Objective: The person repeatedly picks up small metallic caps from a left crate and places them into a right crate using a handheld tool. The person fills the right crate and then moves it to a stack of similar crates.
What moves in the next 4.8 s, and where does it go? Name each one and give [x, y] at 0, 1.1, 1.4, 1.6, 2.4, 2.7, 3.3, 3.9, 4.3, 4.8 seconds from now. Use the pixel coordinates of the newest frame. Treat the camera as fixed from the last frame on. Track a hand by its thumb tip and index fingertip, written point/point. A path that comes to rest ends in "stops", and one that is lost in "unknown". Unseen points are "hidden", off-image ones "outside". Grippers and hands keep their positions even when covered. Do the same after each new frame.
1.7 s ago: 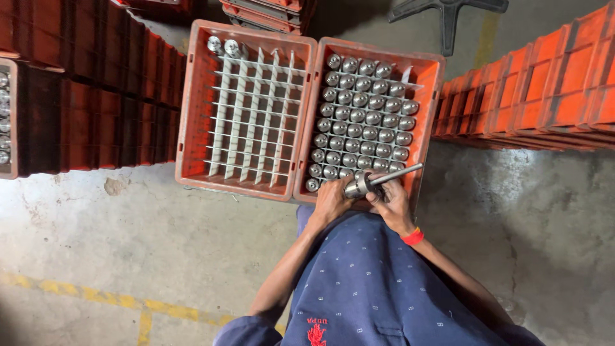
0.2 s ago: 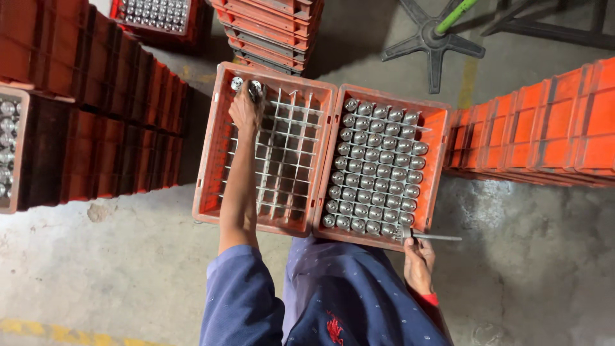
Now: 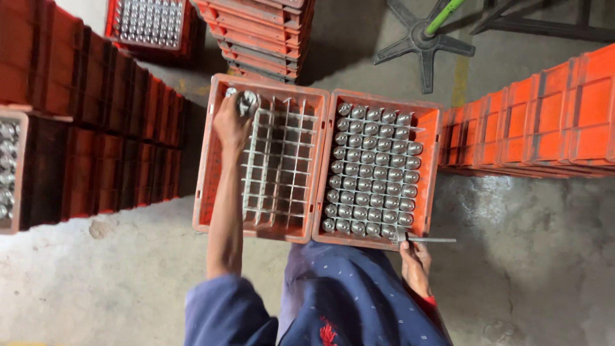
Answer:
metal tool with long rod: [417, 238] [394, 221] [455, 219] [451, 227] [430, 235] [424, 236] [393, 215] [391, 233] [407, 217] [421, 211]
small metal cap: [248, 101] [371, 233] [392, 148] [411, 134] stops
small metal cap: [231, 92] [231, 92] [231, 92] [231, 92] [230, 96] [231, 94] [307, 174] [363, 241] [377, 231] [384, 224]
left hand: [255, 107]/[239, 87] [369, 244]/[363, 228] [387, 157]/[381, 133] [388, 138]/[404, 116] [229, 97]/[219, 76] [228, 87]/[223, 72] [324, 175]/[315, 181] [365, 254]/[365, 239] [377, 247]/[375, 231] [392, 240]/[383, 219]
right hand: [403, 241]/[405, 231] [384, 236]/[386, 220] [435, 222]/[441, 213] [433, 230]/[440, 220] [414, 240]/[419, 229] [406, 239]/[411, 230] [376, 228]/[379, 213] [380, 252]/[378, 231] [394, 237]/[393, 218] [408, 221]/[408, 209]

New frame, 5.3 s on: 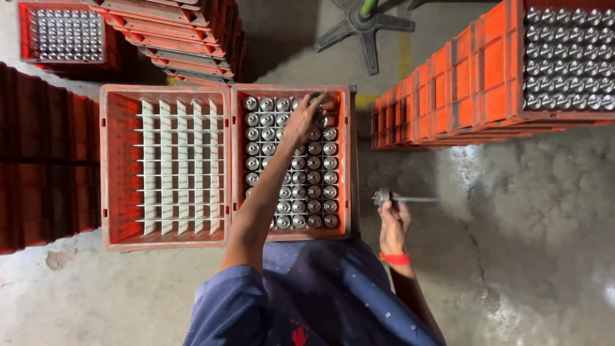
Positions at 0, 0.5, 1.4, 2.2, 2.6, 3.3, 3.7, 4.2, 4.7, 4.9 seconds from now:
metal tool with long rod: [398, 199] [375, 202] [318, 251] [372, 223] [394, 177] [392, 189] [403, 163] [564, 37] outside outside
orange crate filled with caps: [291, 161] [291, 161] [291, 161] [333, 211] [349, 220] [346, 224] [367, 208] [490, 94] [580, 52] [583, 51]
small metal cap: [322, 101] [422, 220] stops
left hand: [333, 105]/[330, 80] [313, 118]/[296, 99] [270, 240]/[276, 219] [350, 260]/[342, 235] [265, 205]/[257, 210] [274, 248]/[278, 246] [288, 247]/[289, 240] [383, 126]/[374, 122] [473, 41]/[450, 43] [478, 33]/[453, 37]
right hand: [386, 200]/[391, 189] [378, 204]/[370, 193] [311, 231]/[303, 240] [357, 221]/[354, 224] [381, 190]/[392, 190] [393, 205]/[399, 198] [408, 180]/[420, 168] [542, 59]/[554, 62] outside outside

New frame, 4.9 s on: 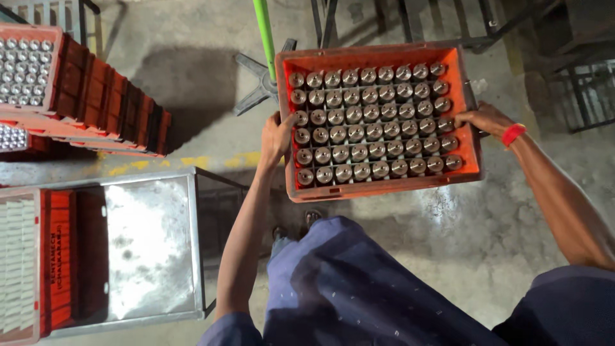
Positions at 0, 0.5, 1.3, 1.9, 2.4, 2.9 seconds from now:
metal tool with long rod: [475, 111] [511, 140] [326, 278] [238, 275] [150, 272] [150, 250]
orange crate with empty white grid: [25, 264] [25, 264] [25, 264] [25, 264] [25, 264] [59, 252]
left hand: [294, 112]/[288, 113] [225, 146]/[227, 133] outside outside/[160, 332] outside/[90, 345] [48, 341]/[30, 345]
right hand: [450, 118]/[454, 124] [522, 105]/[500, 123] [314, 279]/[324, 276] [200, 344]/[213, 332] [121, 273]/[134, 285] [129, 253]/[152, 255]

